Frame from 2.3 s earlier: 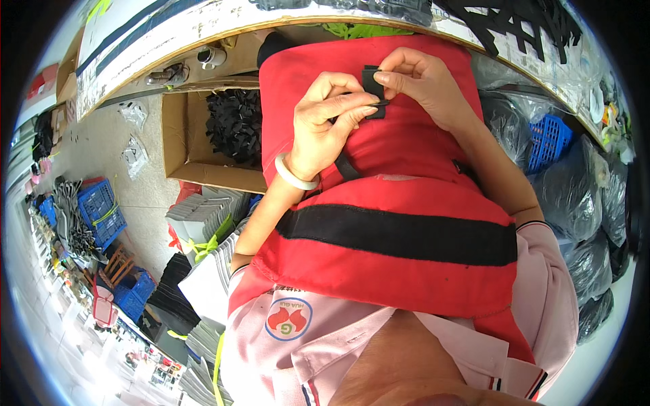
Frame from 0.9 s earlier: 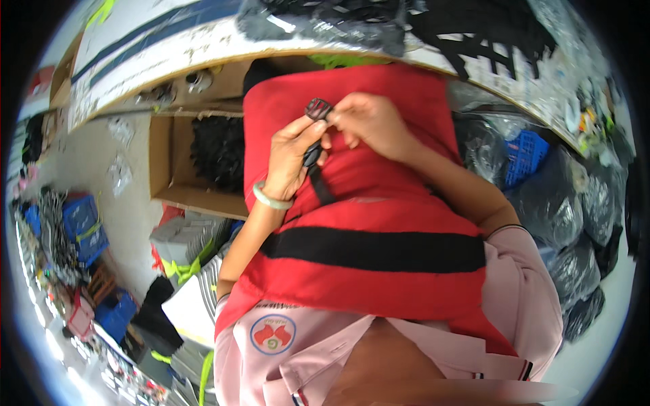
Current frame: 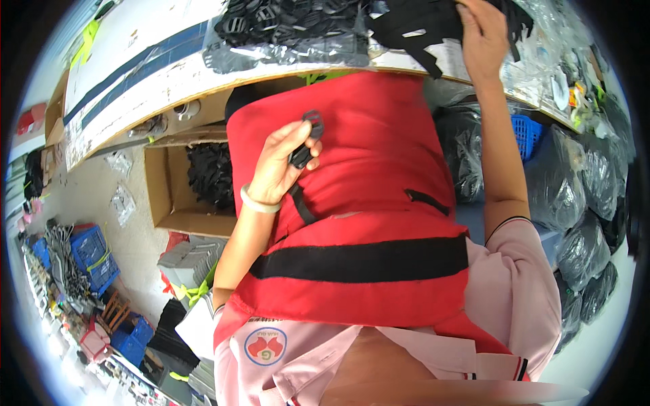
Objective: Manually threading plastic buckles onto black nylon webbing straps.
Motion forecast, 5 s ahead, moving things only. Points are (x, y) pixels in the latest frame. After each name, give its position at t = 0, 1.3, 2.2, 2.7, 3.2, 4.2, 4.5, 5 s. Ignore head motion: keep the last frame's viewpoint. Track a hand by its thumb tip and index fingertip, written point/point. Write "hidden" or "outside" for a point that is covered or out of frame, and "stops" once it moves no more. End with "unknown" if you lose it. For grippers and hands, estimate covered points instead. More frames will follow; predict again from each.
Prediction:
black plastic buckle: (313, 124) (311, 110) (310, 119) (315, 134) (320, 157) hidden hidden hidden
black webbing strap: hidden (338, 132) (326, 136) (318, 149) (316, 140) hidden hidden hidden
black plastic buckle: hidden hidden hidden hidden hidden (279, 161) (290, 146) (290, 129)
handful of black plastic buckles: (301, 156) hidden (301, 153) (296, 159) (286, 164) (267, 175) (282, 181) (293, 160)
left hand: (301, 125)/(309, 134) (313, 127)/(309, 119) (304, 122)/(306, 116) (309, 138)/(308, 127) (313, 163)/(315, 154) (293, 173)/(260, 124) (291, 156)/(294, 148) (295, 131)/(301, 130)
right hand: (468, 9)/outside (325, 106)/(320, 114) (325, 125)/(331, 121) (322, 124)/(322, 136) (324, 121)/(320, 124) (287, 162)/(291, 165) (301, 149)/(300, 148) (398, 31)/(393, 20)

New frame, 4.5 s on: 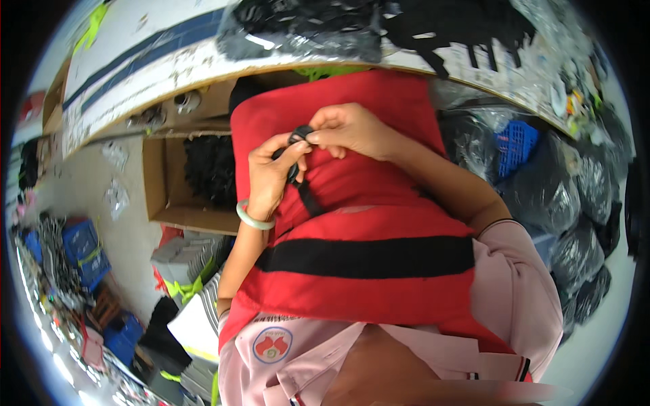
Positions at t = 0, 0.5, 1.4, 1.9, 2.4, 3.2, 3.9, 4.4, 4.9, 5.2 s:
black plastic buckle: (302, 135) (303, 118) (320, 112) (320, 81) (325, 92) (316, 102) (317, 107) (330, 133) hidden hidden
black webbing strap: hidden hidden hidden (405, 31) (364, 131) (327, 103) (313, 107) (327, 132) hidden hidden
handful of black plastic buckles: (291, 171) (304, 150) (310, 146) (311, 120) (301, 119) (310, 134) hidden hidden (186, 208) (257, 173)
left hand: (302, 146)/(306, 138) (308, 120)/(314, 120) (311, 112)/(322, 123) (307, 80)/(322, 89) (327, 105)/(328, 95) (310, 102)/(317, 100) (315, 118)/(315, 107) (320, 140)/(325, 130) (170, 193)/(173, 181) (252, 146)/(256, 130)
right hand: (313, 138)/(312, 138) (414, 32)/(411, 21) (407, 4)/outside (416, 10)/outside (342, 96)/(340, 105) (335, 98)/(331, 94) (329, 105)/(323, 100) (333, 107)/(331, 107) (374, 64)/(366, 51) (405, 25)/(399, 18)

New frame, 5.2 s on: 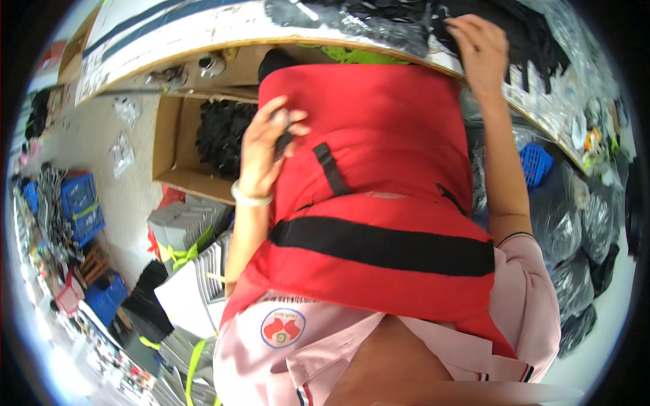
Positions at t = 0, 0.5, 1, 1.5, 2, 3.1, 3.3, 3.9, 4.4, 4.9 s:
black plastic buckle: (283, 120) (336, 122) (333, 96) (341, 98) (338, 99) (342, 98) (346, 101) (356, 127) hidden hidden
black webbing strap: hidden (372, 136) (379, 119) (379, 137) (377, 127) (351, 111) (349, 105) (354, 111) hidden hidden
handful of black plastic buckles: (281, 144) (323, 141) (327, 130) (317, 118) (316, 121) hidden hidden hidden (195, 170) (314, 131)
left hand: (282, 116)/(287, 101) (323, 100)/(342, 111) (337, 103)/(342, 108) (340, 111)/(340, 105) (341, 114)/(337, 108) (340, 107)/(340, 93) (341, 109)/(342, 95) (346, 130)/(353, 122) (191, 149)/(189, 136) (316, 104)/(324, 99)
right hand: (454, 30)/(449, 21) (351, 120)/(336, 112) (359, 90)/(355, 96) (358, 107)/(356, 113) (355, 100)/(347, 100) (354, 105)/(359, 117) (357, 98)/(357, 109) (363, 90)/(361, 91) (364, 98)/(355, 88) (454, 11)/(456, 11)

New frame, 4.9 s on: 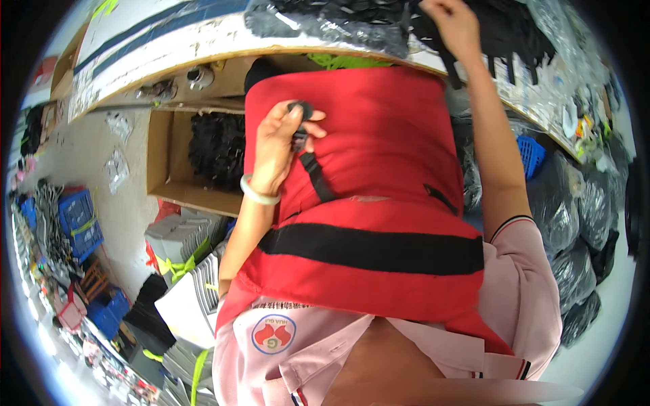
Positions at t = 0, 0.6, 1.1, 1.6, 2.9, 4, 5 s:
black plastic buckle: (300, 111) (318, 105) (319, 102) (324, 111) (328, 125) hidden hidden
black webbing strap: hidden (361, 136) (357, 130) (356, 137) (328, 137) hidden hidden
black plastic buckle: hidden (299, 120) (299, 127) (312, 140) hidden hidden (318, 104)
left hand: (299, 111)/(307, 106) (321, 113)/(321, 103) (322, 117)/(318, 110) (313, 111)/(323, 110) (324, 133)/(326, 121) (208, 158)/(206, 144) (330, 109)/(326, 104)
right hand: (432, 8)/(434, 8) (331, 110)/(332, 117) (331, 99)/(328, 100) (328, 107)/(323, 105) (337, 118)/(334, 124) (453, 40)/(454, 28) (446, 19)/(436, 16)

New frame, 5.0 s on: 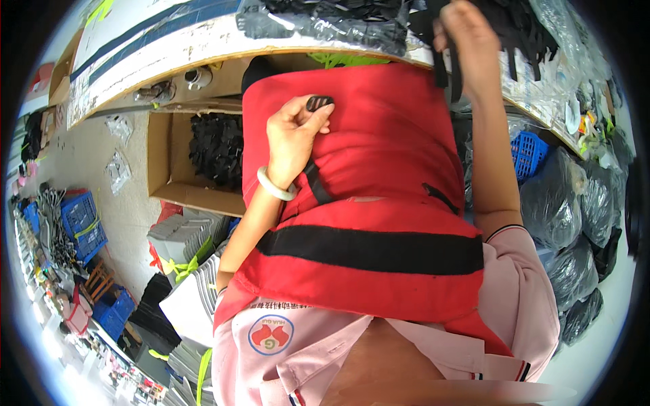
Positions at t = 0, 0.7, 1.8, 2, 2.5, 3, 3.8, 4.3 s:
black plastic buckle: (319, 104) (332, 109) (323, 98) (325, 96) (336, 112) (314, 145) hidden hidden
black webbing strap: (447, 51) (373, 142) (332, 101) (341, 110) (335, 122) (316, 125) hidden hidden
left hand: (331, 109)/(327, 104) (332, 120)/(331, 109) (317, 99)/(324, 97) (321, 100)/(325, 95) (330, 122)/(331, 111) (303, 154)/(307, 145) (342, 4)/outside outside
right hand: (451, 17)/(441, 13) (342, 108)/(340, 117) (344, 98)/(337, 88) (344, 100)/(340, 93) (344, 102)/(342, 109) (327, 112)/(324, 101) (330, 137)/(328, 134) (339, 103)/(333, 98)

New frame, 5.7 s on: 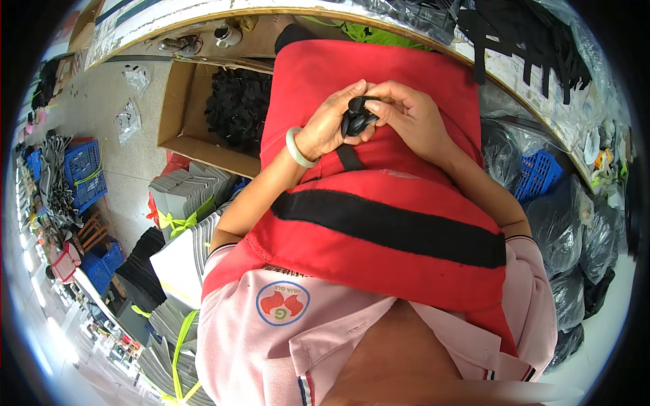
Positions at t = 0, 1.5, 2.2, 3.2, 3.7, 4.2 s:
black plastic buckle: (359, 105) (381, 58) (369, 55) (376, 66) (373, 70) (385, 107)
black webbing strap: hidden (419, 100) (404, 93) (385, 91) (372, 85) (378, 96)
handful of black plastic buckles: (354, 122) (361, 90) (345, 76) (345, 86) (336, 89) (345, 118)
left hand: (355, 80)/(376, 101) (377, 67)/(385, 72) (370, 66)/(371, 54) (370, 70)/(371, 64) (368, 79)/(369, 68) (374, 116)/(382, 104)
right hand: (374, 102)/(367, 101) (408, 67)/(402, 77) (399, 65)/(390, 76) (387, 81)/(389, 87) (395, 64)/(383, 66) (390, 79)/(383, 81)

